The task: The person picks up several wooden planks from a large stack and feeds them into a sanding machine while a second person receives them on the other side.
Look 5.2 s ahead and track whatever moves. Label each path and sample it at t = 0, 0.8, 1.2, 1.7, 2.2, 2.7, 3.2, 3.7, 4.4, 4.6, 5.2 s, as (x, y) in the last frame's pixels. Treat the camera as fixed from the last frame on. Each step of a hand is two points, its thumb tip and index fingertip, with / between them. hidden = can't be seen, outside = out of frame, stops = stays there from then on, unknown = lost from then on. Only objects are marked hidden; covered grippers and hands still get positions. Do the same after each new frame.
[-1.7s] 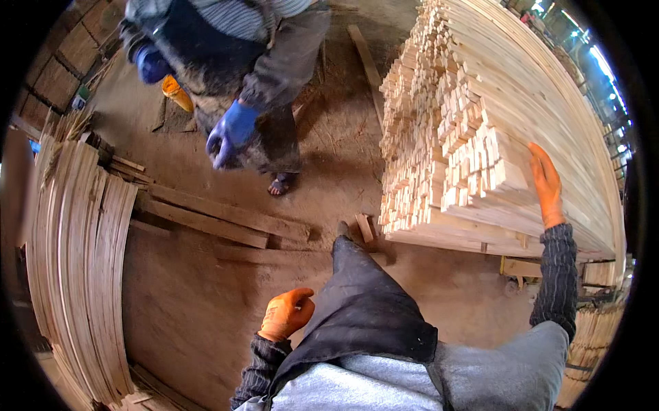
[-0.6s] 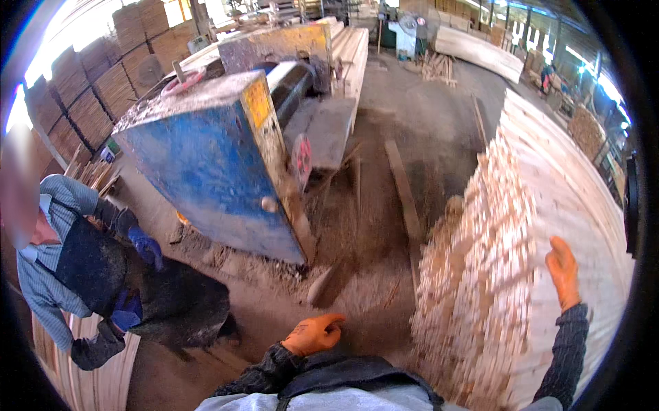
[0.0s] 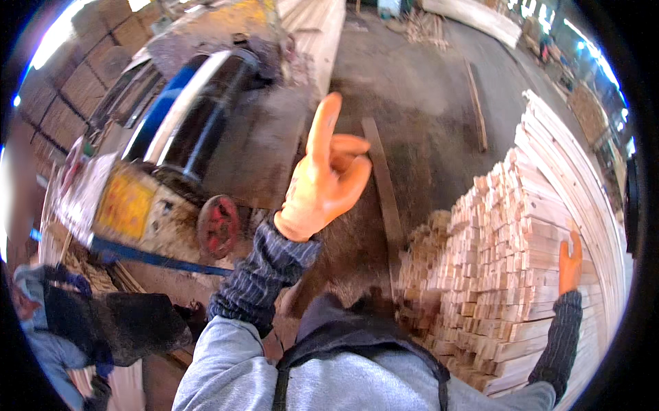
left hand: (355, 163)/(326, 102) (376, 129)/(374, 107) (368, 120)/(368, 105) (393, 121)/(397, 106) (458, 114)/(464, 112) (462, 126)/(471, 133) (469, 186)/(476, 201) (494, 272)/(507, 286) (516, 360)/(523, 365) (518, 357)/(524, 362) (519, 351)/(523, 357)
right hand: (567, 246)/(575, 233) (566, 241)/(571, 238) (567, 242)/(572, 238) (565, 258)/(571, 255) (558, 281)/(566, 285) (564, 272)/(571, 292) (393, 267)/(382, 292) (375, 320)/(364, 339) (313, 367)/(307, 376) (302, 380)/(297, 389) outside

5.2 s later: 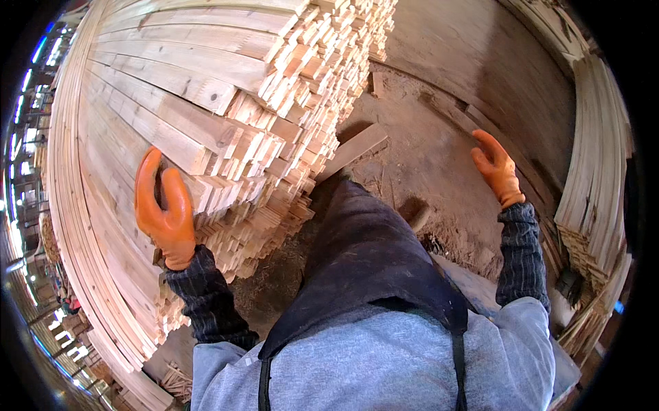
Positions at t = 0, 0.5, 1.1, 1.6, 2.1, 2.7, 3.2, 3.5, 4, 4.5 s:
left hand: (165, 174)/(156, 155) (167, 175)/(158, 155) (182, 183)/(166, 167) (235, 352)/(234, 346) (247, 372)/(249, 366) (253, 379)/(256, 373) (244, 376)/(246, 370) (217, 357)/(218, 351) (148, 338)/(148, 330) (111, 318)/(110, 304)
right hand: (477, 151)/(477, 133) (469, 145)/(470, 130) (383, 127)/(372, 100) (134, 272)/(119, 253) (136, 254)/(128, 230) (141, 230)/(132, 209) (144, 225)/(135, 205) (145, 238)/(135, 222) (148, 262)/(140, 237) (240, 342)/(245, 329)

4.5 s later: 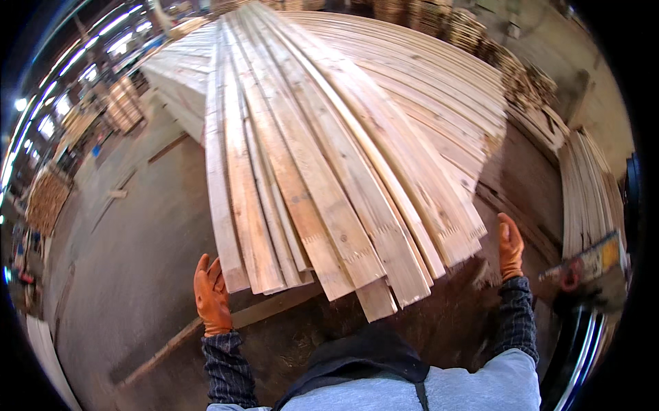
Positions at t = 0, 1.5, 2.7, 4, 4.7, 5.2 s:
bundle of long pale wooden planks: hidden (229, 186) (178, 154) (178, 154) (178, 154) (242, 109)
left hand: (201, 272)/(206, 255) (222, 231)/(247, 227) (161, 121)/(167, 96) (118, 92)/(131, 100) (192, 160)/(206, 144) (193, 185)/(200, 168)
right hand: (503, 225)/(502, 217) (372, 373)/(379, 361) (172, 387)/(192, 402) (67, 351)/(66, 334) (297, 356)/(339, 339) (399, 302)/(400, 249)

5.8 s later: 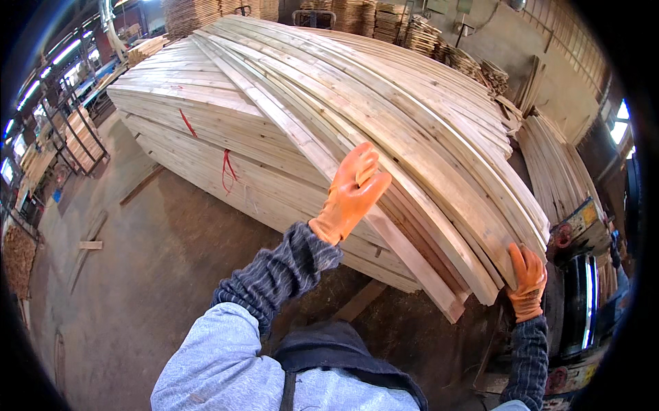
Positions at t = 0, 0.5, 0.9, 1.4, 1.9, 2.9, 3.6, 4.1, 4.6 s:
bundle of long pale wooden planks: (376, 149) (347, 140) (335, 164) (321, 191) (326, 200) (323, 140) (316, 154) (310, 156) (314, 170)
left hand: (385, 176)/(367, 145) (351, 124)/(350, 123) (324, 134)/(338, 135) (316, 135)/(324, 146) (328, 143)/(332, 153) (326, 140)/(347, 141) (330, 159)/(353, 162) (371, 220)/(393, 219) (352, 256)/(377, 242)
right hand: (513, 278)/(516, 246) (490, 335)/(509, 290) (488, 354)/(499, 306) (526, 263)/(534, 236) (519, 284)/(532, 241) (485, 363)/(490, 305) (379, 242)/(398, 212) (322, 152)/(345, 128) (385, 299)/(388, 240)

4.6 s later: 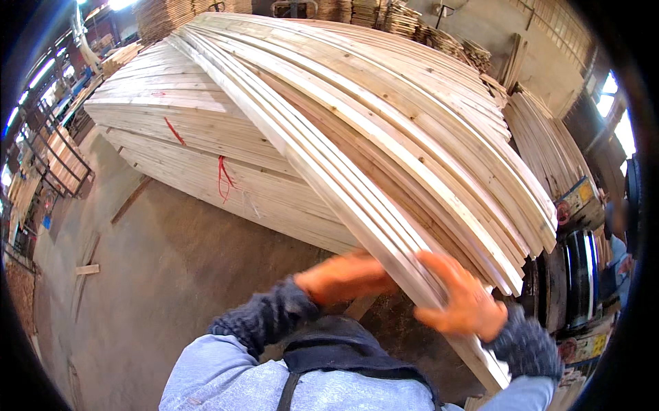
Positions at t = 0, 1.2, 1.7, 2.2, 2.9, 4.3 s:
bundle of long pale wooden planks: (329, 180) (537, 334) (516, 339) (556, 339) (549, 316) (564, 303)
left hand: (387, 273)/(406, 253) (222, 202)/(212, 174) (208, 269)/(207, 261) (395, 288)/(385, 274) (406, 265)/(394, 250) (472, 322)/(482, 302)
right hand: (423, 311)/(422, 253) (485, 355)/(500, 325) (522, 344)/(525, 320) (514, 336)/(514, 319) (507, 319)/(506, 300) (517, 308)/(515, 294)

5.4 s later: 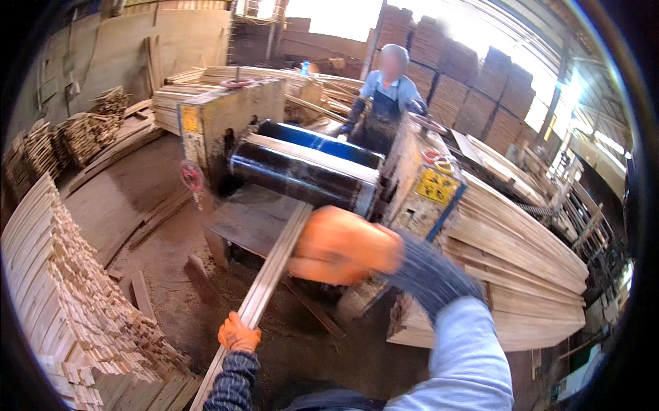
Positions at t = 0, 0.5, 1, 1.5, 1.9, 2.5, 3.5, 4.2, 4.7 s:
bundle of long pale wooden planks: (259, 293) (281, 280) (295, 267) (305, 264) (290, 275) (263, 351) hidden hidden hidden
left hand: (258, 330)/(236, 321) (237, 378)/(214, 368) (260, 335)/(238, 323) (260, 356)/(236, 338) (266, 354)/(244, 341) outside unknown
right hand: (300, 277)/(327, 265) (442, 308)/(452, 316) (250, 368)/(264, 361) (343, 361)/(352, 364) (333, 347)/(343, 352) outside unknown

